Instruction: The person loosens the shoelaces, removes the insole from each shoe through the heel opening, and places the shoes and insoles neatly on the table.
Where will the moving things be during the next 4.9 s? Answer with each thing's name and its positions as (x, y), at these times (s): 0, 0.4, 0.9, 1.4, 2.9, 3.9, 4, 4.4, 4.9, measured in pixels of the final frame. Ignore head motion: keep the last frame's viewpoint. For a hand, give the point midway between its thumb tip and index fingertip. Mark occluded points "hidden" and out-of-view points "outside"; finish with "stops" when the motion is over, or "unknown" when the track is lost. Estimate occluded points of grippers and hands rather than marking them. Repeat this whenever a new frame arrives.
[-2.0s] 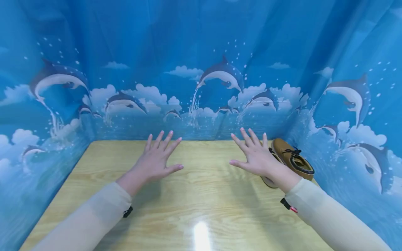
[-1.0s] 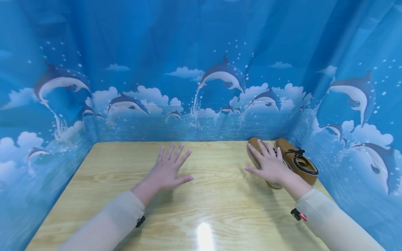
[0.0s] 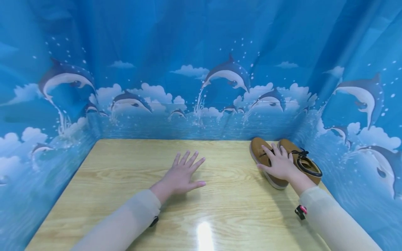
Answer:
tan leather shoe with black laces: (269, 163) (269, 163) (269, 163) (267, 163) (246, 171) (233, 178) (231, 179) (224, 181) (216, 182)
left hand: (204, 170) (208, 171) (212, 169) (215, 167) (227, 167) (223, 170) (222, 171) (215, 173) (206, 176)
right hand: (259, 155) (261, 155) (262, 157) (260, 159) (241, 169) (230, 177) (228, 178) (222, 181) (215, 183)

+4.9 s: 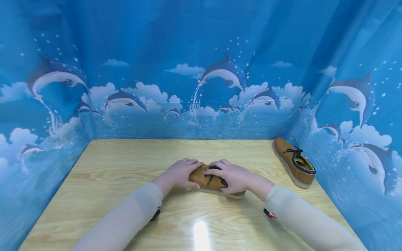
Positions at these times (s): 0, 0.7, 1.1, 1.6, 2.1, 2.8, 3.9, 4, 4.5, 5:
tan leather shoe with black laces: (214, 181) (205, 183) (200, 186) stops
left hand: (202, 175) (192, 180) (186, 183) (182, 184) (181, 185) (179, 185) (179, 182) unknown
right hand: (211, 182) (203, 186) (199, 190) (196, 190) (196, 190) (200, 175) (193, 164) (192, 166) (192, 171) (192, 173)

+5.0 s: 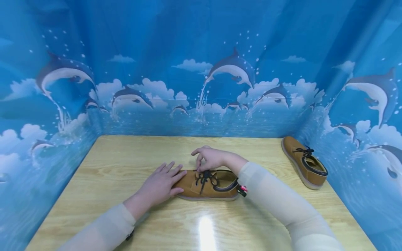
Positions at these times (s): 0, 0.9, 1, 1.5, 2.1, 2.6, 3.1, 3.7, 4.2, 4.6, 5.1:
right hand: (198, 172) (193, 159) (193, 156) (202, 139) (212, 131) (218, 124) (225, 122) (219, 146) (217, 150) (214, 151) (205, 170)

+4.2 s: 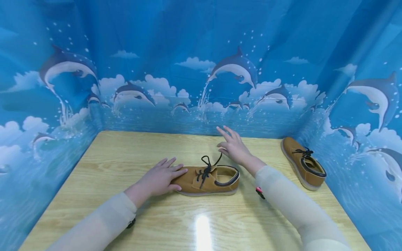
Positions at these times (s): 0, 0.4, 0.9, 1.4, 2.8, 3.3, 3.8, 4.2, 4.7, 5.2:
right hand: (218, 149) (215, 149) (206, 168) (202, 180) (192, 173) (201, 144) (218, 129) (228, 126) (233, 130) (225, 150)

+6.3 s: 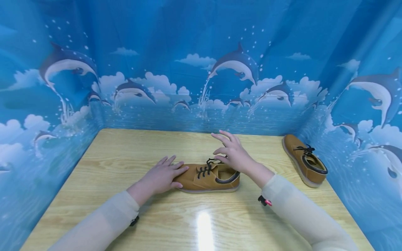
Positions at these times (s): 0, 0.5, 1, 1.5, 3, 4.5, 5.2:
right hand: (214, 157) (211, 165) (210, 170) (210, 165) (219, 131) (219, 150) (217, 161)

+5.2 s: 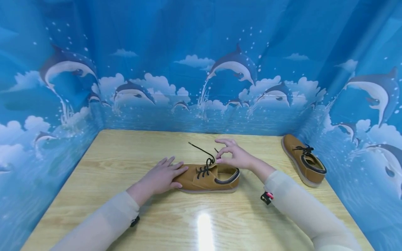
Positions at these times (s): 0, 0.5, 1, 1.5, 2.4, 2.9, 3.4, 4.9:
left hand: (185, 177) (184, 176) (184, 169) (188, 163) (191, 154) (190, 153) (196, 163) (193, 171)
right hand: (216, 161) (216, 167) (219, 170) (220, 174) (214, 179) (213, 179) (211, 173) (211, 170)

